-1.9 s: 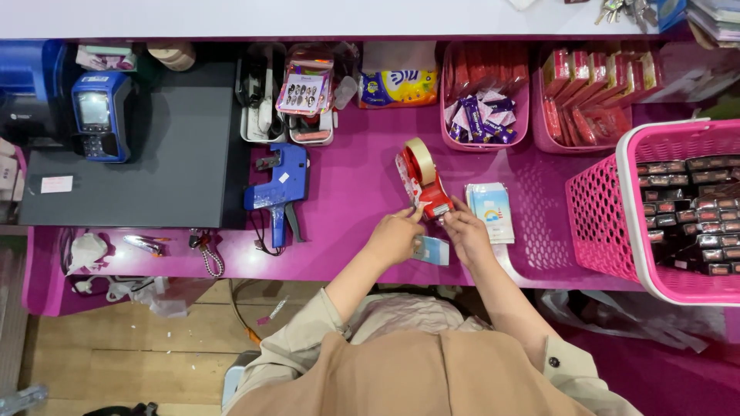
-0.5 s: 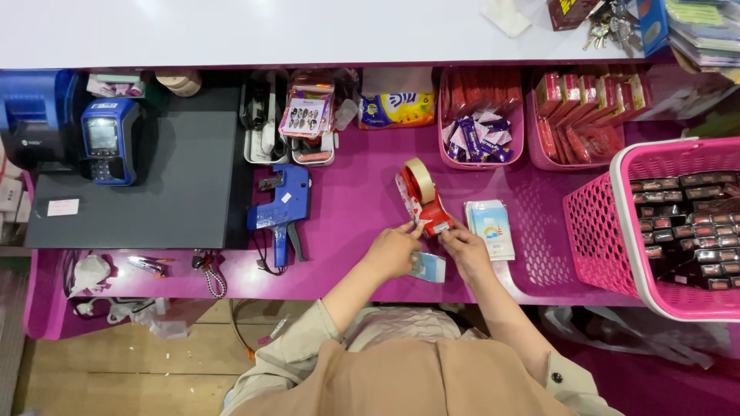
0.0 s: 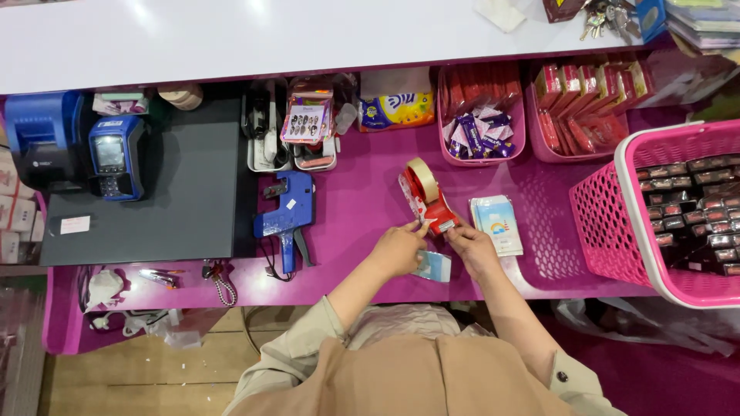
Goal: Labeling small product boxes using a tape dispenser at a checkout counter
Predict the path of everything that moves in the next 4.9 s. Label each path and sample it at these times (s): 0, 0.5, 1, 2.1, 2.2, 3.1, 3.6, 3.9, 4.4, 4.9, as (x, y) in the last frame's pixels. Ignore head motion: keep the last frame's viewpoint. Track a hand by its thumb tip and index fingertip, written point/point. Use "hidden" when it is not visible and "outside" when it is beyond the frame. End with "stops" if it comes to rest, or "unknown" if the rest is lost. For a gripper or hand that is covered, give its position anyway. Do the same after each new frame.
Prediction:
single blue rainbow packet: (434, 266) (433, 267) (438, 272) (433, 251) (427, 242) (485, 204) (503, 182) (504, 180) (504, 178) (504, 188)
left hand: (419, 260)/(424, 252) (418, 260)/(426, 252) (425, 265)/(431, 256) (418, 252)/(423, 242) (415, 245)/(420, 236) (474, 211)/(474, 205) (496, 192)/(489, 174) (496, 191)/(488, 173) (492, 179)/(490, 172) (494, 188)/(497, 179)
right hand: (446, 227)/(447, 234) (447, 225)/(447, 232) (448, 228)/(448, 234) (457, 238)/(458, 240) (464, 236)/(466, 235) (510, 204)/(512, 196) (536, 181)/(542, 170) (534, 175)/(542, 164) (544, 168)/(545, 167) (531, 178)/(535, 179)

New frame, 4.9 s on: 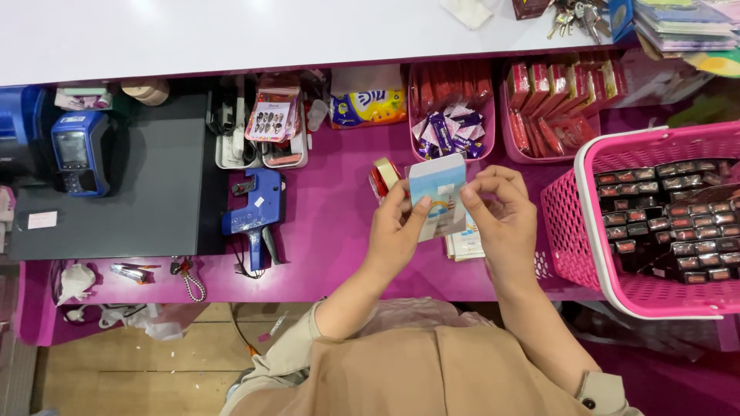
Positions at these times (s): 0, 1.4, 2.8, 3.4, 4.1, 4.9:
single blue rainbow packet: (438, 196) (423, 219) (454, 234) (468, 219) (461, 216) (484, 212)
stack of blue rainbow packets: (465, 243) (465, 243) (465, 243) (465, 243) (467, 225) (494, 211)
left hand: (428, 196)/(432, 187) (427, 214)/(420, 196) (451, 234)/(445, 220) (464, 246)/(444, 236) (459, 239)/(445, 230) (480, 224)/(451, 201)
right hand: (463, 187)/(468, 188) (435, 208)/(441, 207) (474, 218)/(478, 214) (481, 222)/(489, 217) (464, 225)/(474, 219) (484, 219)/(495, 198)

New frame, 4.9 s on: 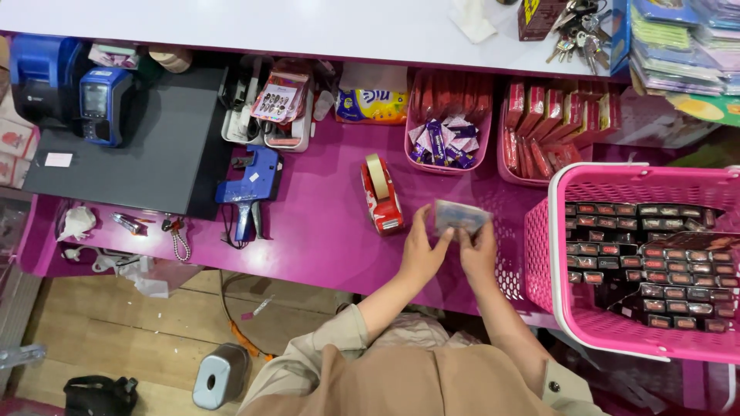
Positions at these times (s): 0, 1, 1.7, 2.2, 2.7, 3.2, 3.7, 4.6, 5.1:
single blue rainbow packet: (460, 221) (452, 233) (340, 196) (309, 196) (308, 189) (321, 179) stops
stack of blue rainbow packets: (461, 217) (450, 229) (318, 191) (296, 194) (299, 188) (317, 179) (324, 180) stops
left hand: (451, 230)/(428, 204) (436, 239)/(433, 222) (327, 212)/(320, 198) (302, 210)/(293, 201) (302, 212)/(287, 184) (315, 203)/(304, 177) (309, 212)/(300, 190) (500, 208)/(507, 184) (594, 137)/(600, 118)
right hand: (463, 230)/(476, 212) (452, 241)/(467, 221) (347, 214)/(370, 182) (309, 208)/(320, 188) (308, 220)/(313, 190) (324, 206)/(323, 184) (316, 217)/(317, 192) (525, 227)/(541, 208) (675, 164)/(700, 142)

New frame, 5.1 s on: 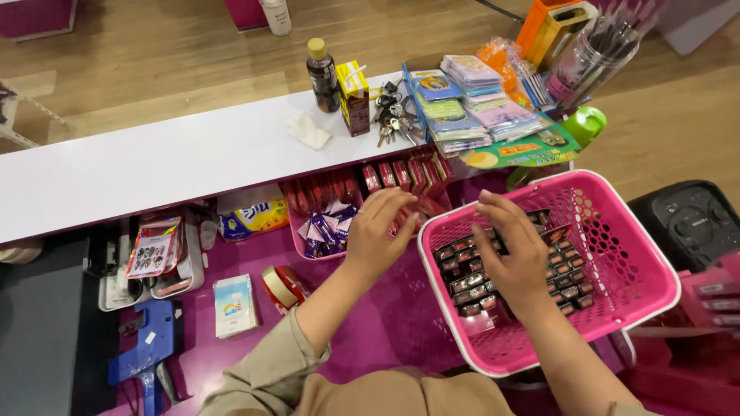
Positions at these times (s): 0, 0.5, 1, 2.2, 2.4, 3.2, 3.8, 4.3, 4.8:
stack of lavender packets: (471, 73) (471, 73) (471, 73) (471, 64) (473, 63) (491, 60) (434, 209) (297, 305) (230, 354)
single lavender packet: hidden hidden hidden hidden hidden hidden hidden (298, 306) (231, 354)
left hand: (419, 215)/(415, 201) (437, 118)/(434, 104) (446, 101)/(446, 87) (464, 93)/(470, 70) (464, 92)/(468, 68) (479, 76)/(485, 51) (430, 234)/(417, 205) (288, 307)/(288, 289) (214, 359)/(203, 331)
right hand: (472, 224)/(476, 206) (481, 115)/(480, 109) (486, 94)/(481, 85) (487, 80)/(483, 85) (489, 81)/(482, 81) (515, 55)/(499, 68) (452, 214)/(472, 180) (319, 312)/(323, 272) (246, 368)/(250, 321)

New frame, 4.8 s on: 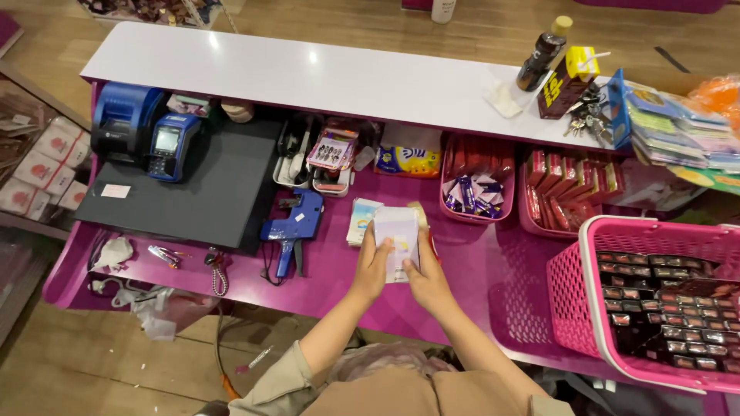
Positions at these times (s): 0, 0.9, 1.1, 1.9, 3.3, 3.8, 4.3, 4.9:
stack of lavender packets: (397, 243) (387, 272) (386, 272) (391, 283) stops
single lavender packet: (397, 244) (388, 270) (386, 270) (385, 256) (393, 250) (391, 250) (389, 248) (382, 242)
left hand: (390, 239)/(381, 217) (380, 279)/(369, 264) (380, 280)/(371, 265) (369, 252)/(367, 248) (378, 247)/(376, 244) (377, 247)/(373, 245) (375, 247)/(371, 244) (368, 244)/(365, 241)
right hand: (403, 261)/(417, 226) (384, 292)/(403, 263) (386, 290)/(402, 267) (427, 263)/(433, 258) (430, 251)/(436, 252) (429, 253)/(430, 255) (431, 255)/(432, 258) (427, 252)/(430, 252)

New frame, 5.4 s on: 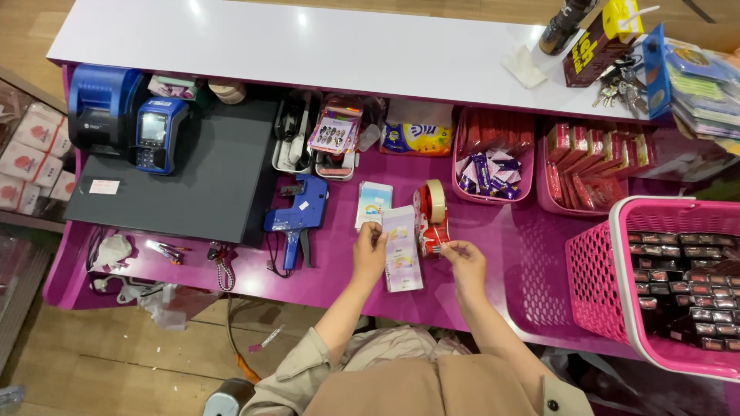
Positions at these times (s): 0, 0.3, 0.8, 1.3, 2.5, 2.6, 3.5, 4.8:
single lavender packet: (399, 233) (399, 233) (400, 235) (400, 238) (401, 241) (401, 241) (391, 234) (416, 232)
left hand: (383, 234)/(379, 231) (383, 235)/(380, 232) (385, 236)/(380, 233) (385, 241)/(381, 238) (386, 243)/(382, 239) (386, 243)/(382, 240) (377, 238)/(372, 233) (397, 237)/(397, 224)
right hand: (442, 247)/(448, 243) (441, 246)/(448, 244) (443, 249)/(461, 243) (442, 257)/(460, 250) (441, 255)/(455, 253) (440, 255)/(455, 252) (430, 268)/(443, 260) (425, 231)/(445, 220)

